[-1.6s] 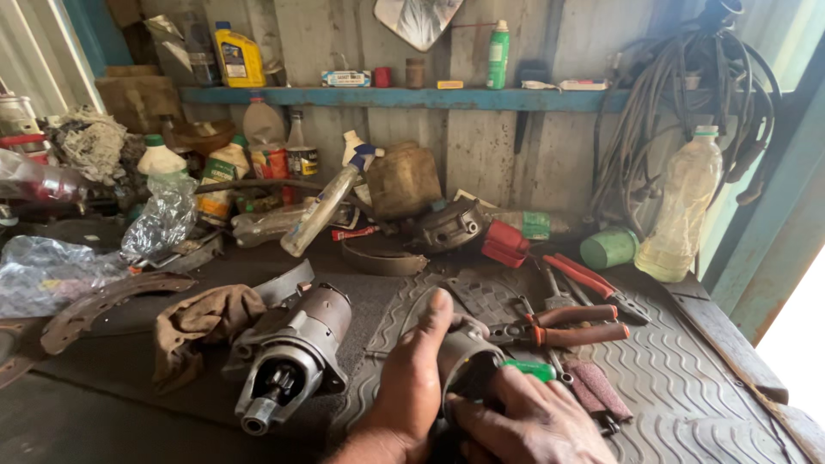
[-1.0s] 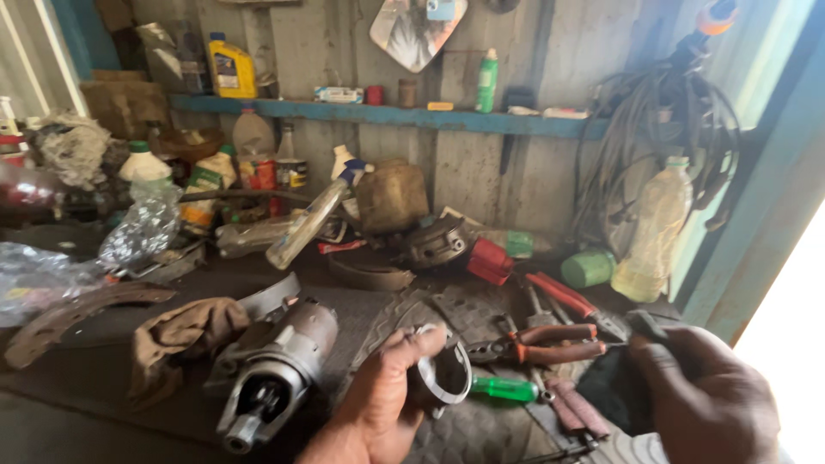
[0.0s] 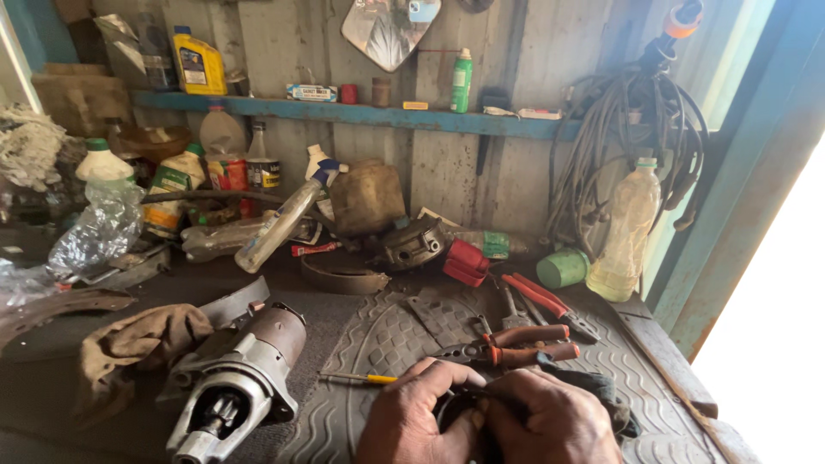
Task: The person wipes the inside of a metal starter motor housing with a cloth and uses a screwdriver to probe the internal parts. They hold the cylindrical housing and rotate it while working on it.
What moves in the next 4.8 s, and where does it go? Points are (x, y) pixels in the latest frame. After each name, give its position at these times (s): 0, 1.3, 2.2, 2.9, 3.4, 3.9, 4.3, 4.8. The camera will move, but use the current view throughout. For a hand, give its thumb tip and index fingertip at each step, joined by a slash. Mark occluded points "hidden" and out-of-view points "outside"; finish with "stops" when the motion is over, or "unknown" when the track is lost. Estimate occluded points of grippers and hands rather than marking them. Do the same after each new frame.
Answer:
round metal starter motor end housing: (464, 415) (461, 434) (460, 443) (451, 430) (475, 463) stops
thin dark liner strip: hidden hidden hidden (447, 380) (458, 401) (465, 399) stops
left hand: (474, 413)/(475, 377) (468, 410)/(463, 389) (459, 419)/(456, 405) (442, 382)/(439, 376) (474, 412)/(466, 389) (457, 399)/(459, 401) (468, 401)/(461, 401) (466, 406)/(468, 395)
right hand: (488, 414)/(484, 387) (480, 426)/(483, 404) (478, 419)/(484, 401) (476, 402)/(477, 394) (476, 409)/(484, 398) (477, 410)/(481, 400) (478, 410)/(485, 399) (487, 403)/(493, 393)

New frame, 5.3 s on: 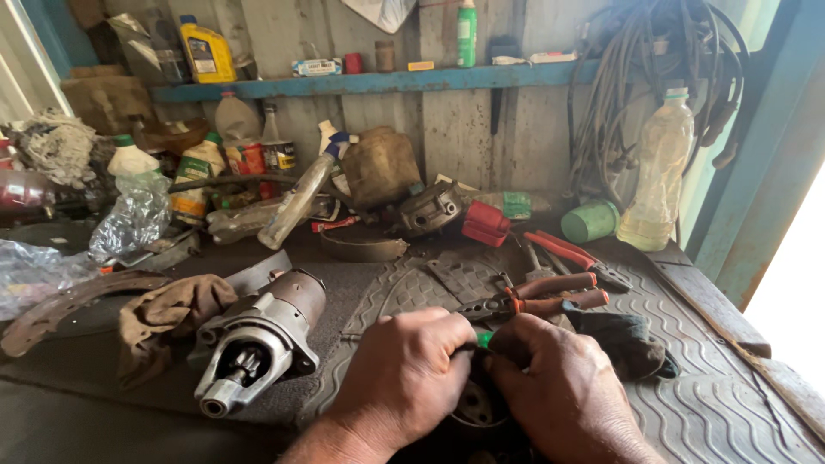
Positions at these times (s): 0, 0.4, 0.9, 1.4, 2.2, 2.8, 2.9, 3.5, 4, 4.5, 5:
thin dark liner strip: (473, 336) (473, 337) (486, 335) (478, 348) (472, 360) (482, 361) (483, 359) (493, 351) (488, 355) stops
left hand: (464, 344)/(467, 343) (469, 335)/(465, 334) (476, 328)/(485, 346) (467, 328)/(482, 342) (470, 340)/(480, 347) (487, 320)/(482, 327) (513, 355)/(482, 329) (484, 345)/(488, 330) (477, 348)/(486, 354) (470, 346)/(478, 356) (471, 341)/(485, 351)
right hand: (484, 362)/(501, 341) (480, 354)/(487, 337) (488, 344)/(490, 350) (489, 339)/(486, 353) (486, 344)/(490, 355) (495, 340)/(506, 355) (500, 338)/(510, 353) (501, 358)/(507, 341) (509, 356)/(495, 358) (503, 358)/(498, 357) (497, 358)/(495, 357)

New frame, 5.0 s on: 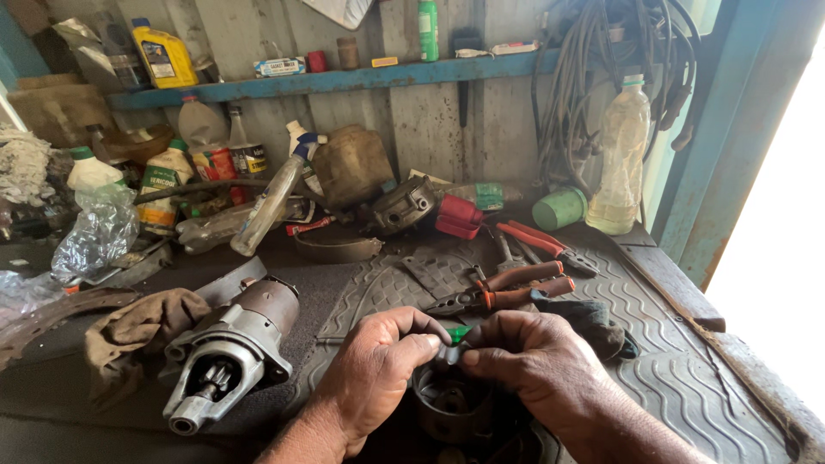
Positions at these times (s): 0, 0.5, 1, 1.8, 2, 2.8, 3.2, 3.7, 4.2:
round metal starter motor end housing: (452, 403) (452, 403) (452, 403) (452, 403) (452, 403) (452, 403) (452, 403) (418, 422) (427, 364)
thin dark liner strip: (451, 353) (456, 353) (453, 359) (442, 362) (447, 366) (444, 368) (442, 370) (440, 370) (443, 322)
left hand: (435, 340)/(450, 349) (442, 346)/(447, 361) (438, 344)/(448, 356) (418, 354)/(421, 364) (423, 367)/(423, 371) (425, 363)/(424, 364) (432, 365)/(426, 361) (417, 379)/(422, 377) (405, 326)/(413, 317)
right hand: (462, 355)/(462, 354) (466, 363)/(456, 342) (463, 358)/(454, 358) (468, 375)/(471, 357) (472, 376)/(478, 365) (464, 375)/(473, 361) (454, 374)/(462, 355) (461, 371)/(472, 380) (460, 366)/(458, 348)

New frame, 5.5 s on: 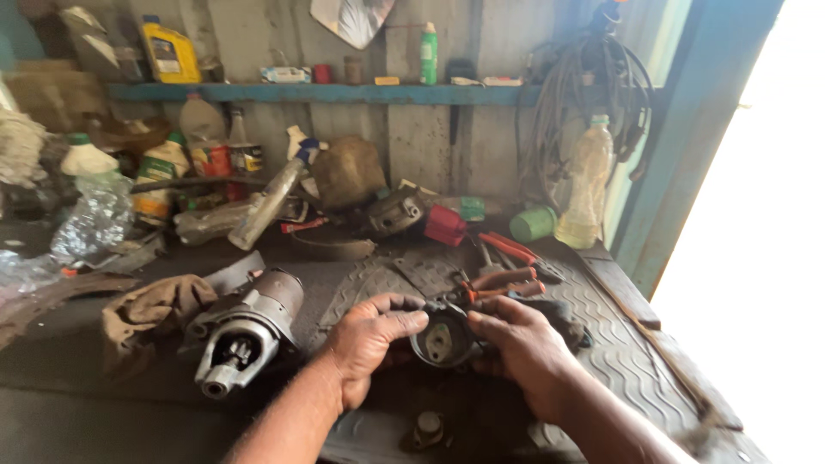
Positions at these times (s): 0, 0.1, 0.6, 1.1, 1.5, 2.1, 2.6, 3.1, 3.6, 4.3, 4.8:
round metal starter motor end housing: (442, 336) (442, 335) (443, 333) (454, 324) (449, 330) (443, 335) (440, 345) (454, 355) (441, 329) (464, 335) (449, 331)
thin dark liner strip: hidden hidden hidden hidden hidden hidden (445, 312) (458, 320) (448, 300) (464, 302) hidden
left hand: (423, 318)/(423, 310) (421, 316)/(423, 308) (422, 321)/(426, 302) (434, 305)/(438, 289) (432, 305)/(442, 298) (427, 308)/(435, 307) (429, 316)/(428, 316) (456, 334)/(451, 320) (427, 308)/(430, 301) (447, 334)/(452, 297) (430, 329)/(445, 304)
right hand: (470, 313)/(464, 310) (470, 318)/(463, 313) (468, 313)/(468, 309) (473, 308)/(473, 300) (469, 302)/(466, 298) (461, 307)/(459, 308) (456, 325)/(454, 322) (461, 328)/(463, 314) (453, 323)/(471, 288) (461, 308)/(472, 300) (460, 314)/(474, 292)

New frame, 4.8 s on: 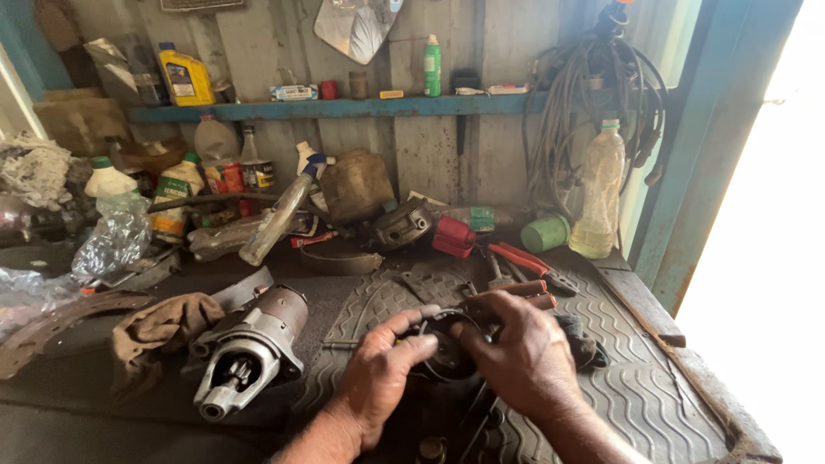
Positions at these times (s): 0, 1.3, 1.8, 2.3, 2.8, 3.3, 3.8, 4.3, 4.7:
round metal starter motor end housing: (447, 344) (405, 355) stops
thin dark metal screwdriver: hidden (450, 365) (449, 369) (435, 385) (438, 385) (447, 369) (453, 350) (451, 363) (456, 354)
left hand: (428, 342)/(444, 315) (408, 334)/(414, 317) (409, 339)/(417, 321) (403, 334)/(412, 317) (406, 339)/(415, 320) (409, 334)/(418, 318) (407, 333)/(416, 317) (413, 338)/(421, 318) (407, 335)/(417, 313)
right hand: (459, 326)/(473, 303) (455, 373)/(458, 357) (458, 375)/(457, 360) (435, 389)/(441, 377) (445, 395)/(444, 381) (457, 373)/(455, 364) (468, 356)/(468, 344) (462, 363)/(459, 351) (471, 360)/(472, 347)

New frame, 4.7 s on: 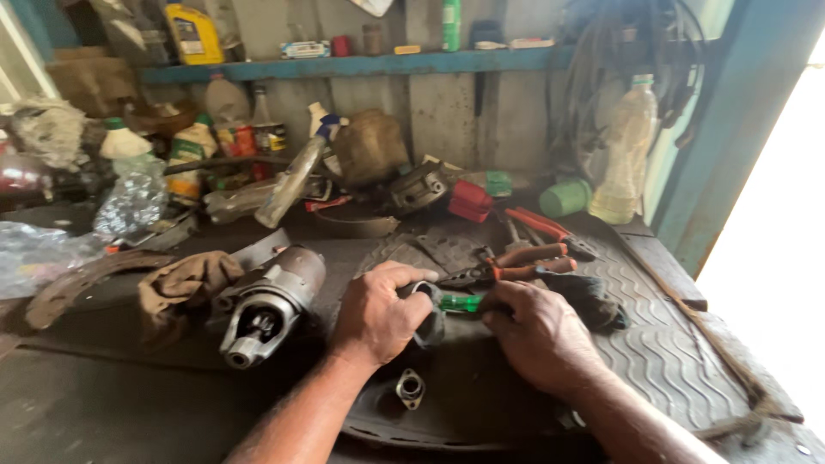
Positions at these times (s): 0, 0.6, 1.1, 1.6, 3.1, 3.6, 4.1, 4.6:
round metal starter motor end housing: (424, 317) (424, 317) (424, 318) (425, 316) (435, 319) (440, 309) (466, 319) (458, 321)
left hand: (423, 296)/(433, 275) (430, 295)/(434, 279) (431, 295)/(434, 280) (430, 294)/(431, 279) (415, 297)/(412, 297) (419, 282)/(414, 275) (462, 302)/(460, 271) (446, 300)/(443, 289)
right hand: (487, 321)/(488, 309) (482, 317)/(481, 302) (481, 327)/(480, 310) (487, 324)/(488, 311) (484, 352)/(452, 292) (459, 302)/(477, 274) (475, 296)/(472, 272) (455, 299)/(466, 271)

